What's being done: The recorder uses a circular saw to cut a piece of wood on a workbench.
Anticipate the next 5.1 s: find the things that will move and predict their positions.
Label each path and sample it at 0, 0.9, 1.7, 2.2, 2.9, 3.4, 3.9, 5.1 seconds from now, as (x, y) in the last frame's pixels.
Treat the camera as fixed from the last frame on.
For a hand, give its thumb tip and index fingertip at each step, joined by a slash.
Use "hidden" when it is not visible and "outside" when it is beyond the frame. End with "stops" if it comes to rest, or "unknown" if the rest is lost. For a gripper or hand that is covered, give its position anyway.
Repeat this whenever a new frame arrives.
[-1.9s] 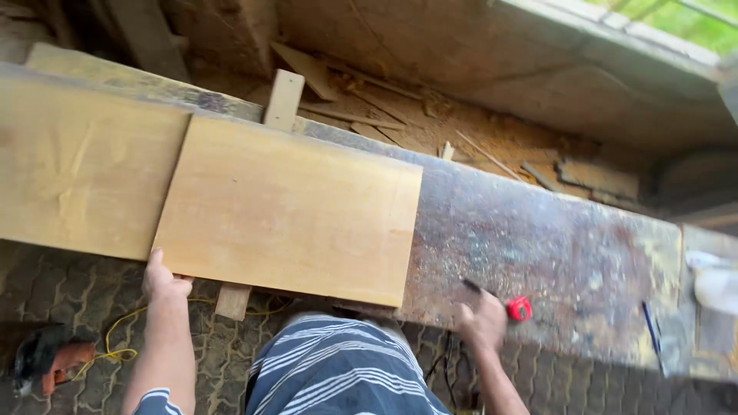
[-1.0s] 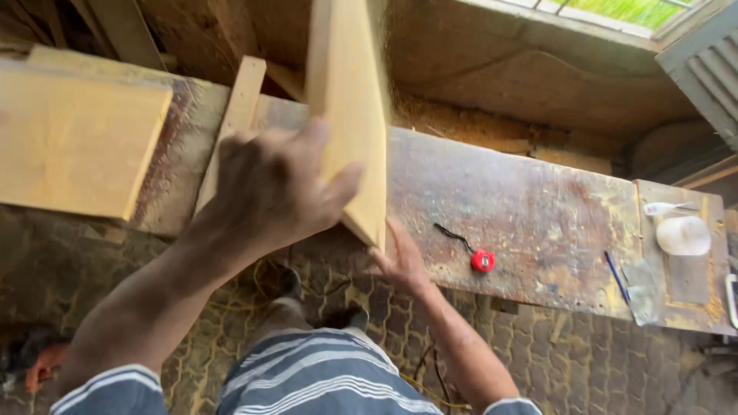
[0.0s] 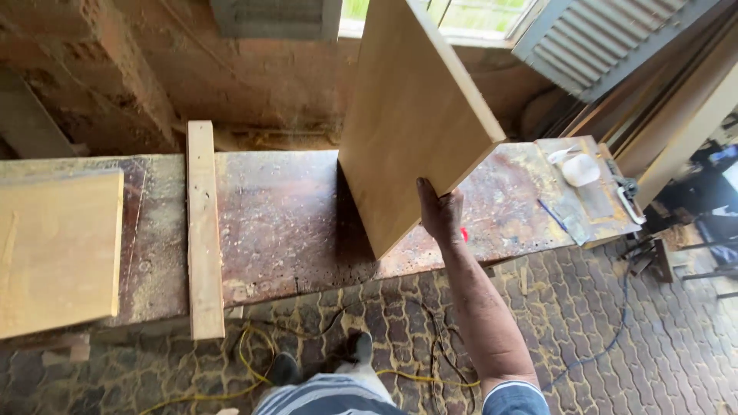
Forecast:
plain light wooden panel: (409, 127) (416, 155) (419, 157) (403, 158) (381, 161) (409, 156) (433, 153) (377, 189)
light wooden panel with brown stains: (52, 251) (52, 251) (52, 251) outside outside outside outside hidden
right hand: (422, 178)/(424, 180) (428, 172)/(425, 173) (434, 201)/(439, 184) unknown

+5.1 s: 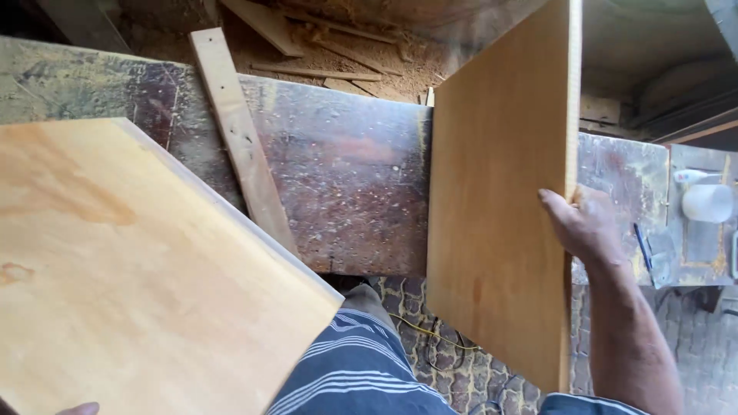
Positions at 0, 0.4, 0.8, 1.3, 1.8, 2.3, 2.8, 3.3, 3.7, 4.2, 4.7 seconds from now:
plain light wooden panel: (505, 196) (540, 211) (552, 200) (520, 192) (523, 198) (531, 204) (426, 175) (414, 183) (449, 195) (608, 194) (578, 155)
light wooden panel with brown stains: hidden (290, 239) (496, 198) (490, 164) (414, 182) (457, 187) (465, 178) (449, 178) (498, 197) (556, 196) (488, 187)
right hand: (542, 196)/(549, 203) (569, 259)/(554, 209) (572, 249)/(554, 203) (551, 244)/(543, 210) (589, 247)/(584, 217) (580, 273)/(571, 224) (445, 294)/(453, 275) (459, 277)/(454, 277) (462, 286)/(458, 284) (568, 323)/(574, 295) (511, 318)/(513, 310)

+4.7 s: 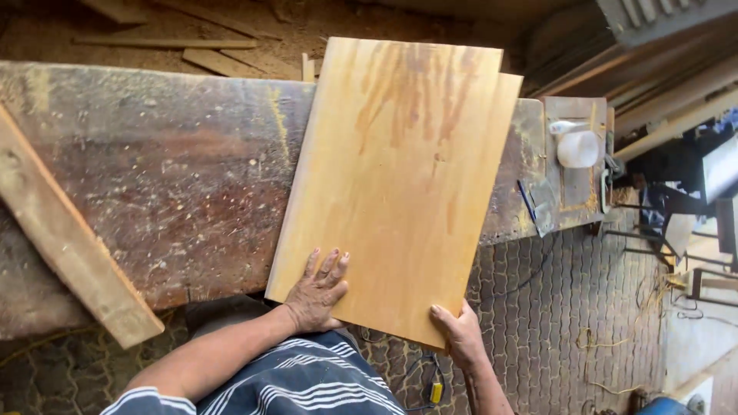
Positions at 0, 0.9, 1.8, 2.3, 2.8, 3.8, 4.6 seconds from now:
plain light wooden panel: (502, 127) (493, 202) (490, 193) (425, 157) (411, 157) (374, 112) (409, 173)
light wooden panel with brown stains: (392, 184) (391, 196) (410, 179) (369, 159) (359, 146) (351, 104) (422, 143)
left hand: (345, 324)/(342, 288) (330, 314)/(329, 281) (347, 312)/(341, 265) (344, 346)/(348, 239) (338, 327)/(343, 252) (306, 288)/(316, 216) (368, 285)/(371, 232)
right hand: (435, 309)/(440, 296) (429, 306)/(415, 299) (442, 297)/(434, 286) (367, 274)/(375, 241) (352, 256)/(367, 222) (326, 247)/(343, 192) (428, 262)/(422, 251)

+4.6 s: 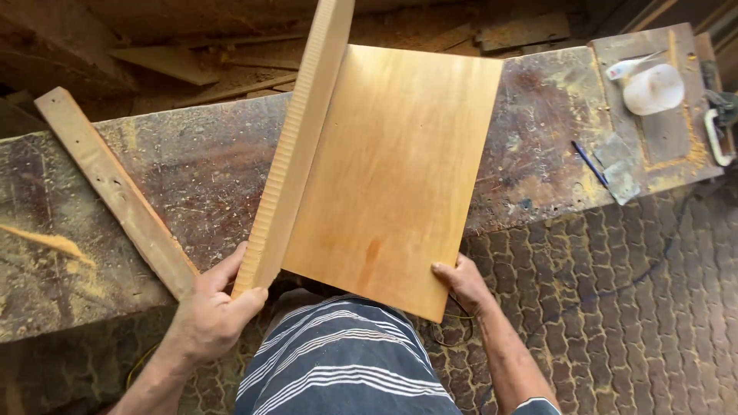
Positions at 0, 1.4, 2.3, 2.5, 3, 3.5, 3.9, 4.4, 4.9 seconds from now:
plain light wooden panel: (392, 179) (296, 133) (278, 158) (292, 156) (484, 82) (464, 162) (447, 182) (479, 193) (482, 204)
light wooden panel with brown stains: (294, 150) (263, 118) (199, 146) (231, 153) (379, 144) (366, 180) (363, 184) (401, 220) (404, 234)
red tape measure: (421, 228) (421, 228) (561, 144) (588, 171) stops
left hand: (263, 290)/(272, 241) (264, 255)/(244, 217) (234, 259)/(221, 212) (277, 260)/(257, 218) (416, 307)/(408, 257) (356, 311)/(344, 276) (304, 272)/(282, 277) (371, 338)/(355, 345) (373, 384)/(358, 383)
right hand: (434, 264)/(432, 254) (277, 207)/(302, 162) (491, 202)/(500, 198) (444, 218)/(444, 209) (455, 254)/(462, 227) (434, 280)/(437, 276) (427, 288)/(425, 283) (484, 300)/(482, 295) (493, 329)/(496, 324)

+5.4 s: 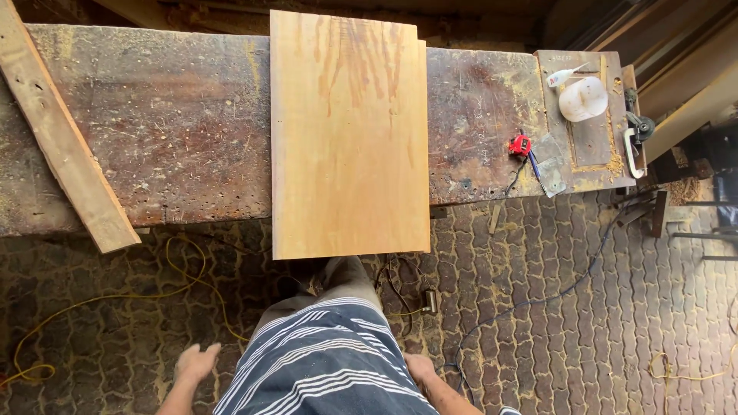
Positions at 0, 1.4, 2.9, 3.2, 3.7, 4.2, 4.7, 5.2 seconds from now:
plain light wooden panel: (423, 133) (418, 129) (362, 150) (359, 155) (343, 112) (249, 94) (241, 101) (267, 111)
light wooden panel with brown stains: (348, 136) (342, 135) (212, 57) (212, 76) (227, 92) (201, 44) (178, 66) (232, 91)
left hand: (219, 341)/(195, 343) (276, 216)/(269, 237) (184, 120)/(176, 97) (204, 114)/(195, 100) (233, 104)/(217, 82) (258, 76)/(189, 17) (230, 88)/(196, 53) (237, 82)/(229, 68)
right hand: (398, 350)/(398, 360) (411, 185)/(396, 195) (423, 205)/(433, 210) (421, 201)/(421, 210) (405, 165)/(401, 161) (267, 199)/(267, 141) (265, 157)/(259, 114) (254, 124)/(265, 68)

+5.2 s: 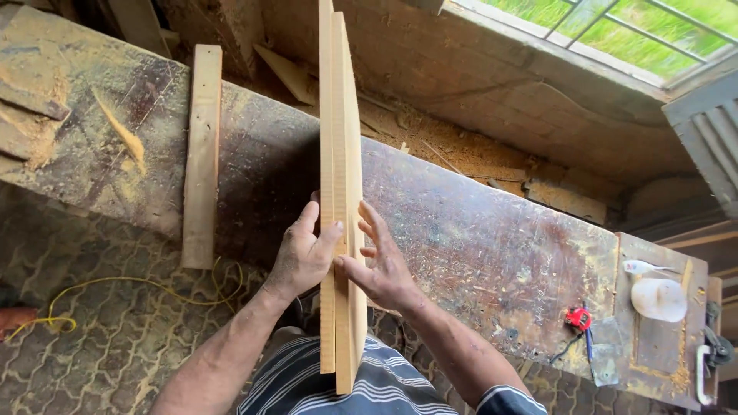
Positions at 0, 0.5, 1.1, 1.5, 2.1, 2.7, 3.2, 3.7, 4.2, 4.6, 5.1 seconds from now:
plain light wooden panel: (348, 202) (361, 189) (396, 197) (369, 196) (300, 234) (351, 201) stops
light wooden panel with brown stains: (326, 184) (340, 178) (303, 200) (251, 253) (138, 320) (144, 304) (120, 309) (244, 271) (299, 246) (294, 234) (306, 216)
left hand: (338, 222)/(335, 197) (371, 213)/(358, 203) (286, 240)/(294, 235) (221, 314)/(226, 295) (118, 406)/(127, 381) (93, 400)/(105, 382) outside (210, 371)/(214, 352) (316, 355)/(315, 368) (166, 272)/(142, 289) (165, 214)/(149, 226)
right hand: (337, 263)/(367, 201) (358, 290)/(391, 221) (422, 272)/(425, 220) (405, 247)/(393, 198) (341, 328)/(317, 282) (327, 337)/(349, 312) (297, 363)/(287, 385) (394, 317)/(388, 327) (442, 301)/(446, 310) (379, 350)/(381, 349) (376, 309)/(381, 320)

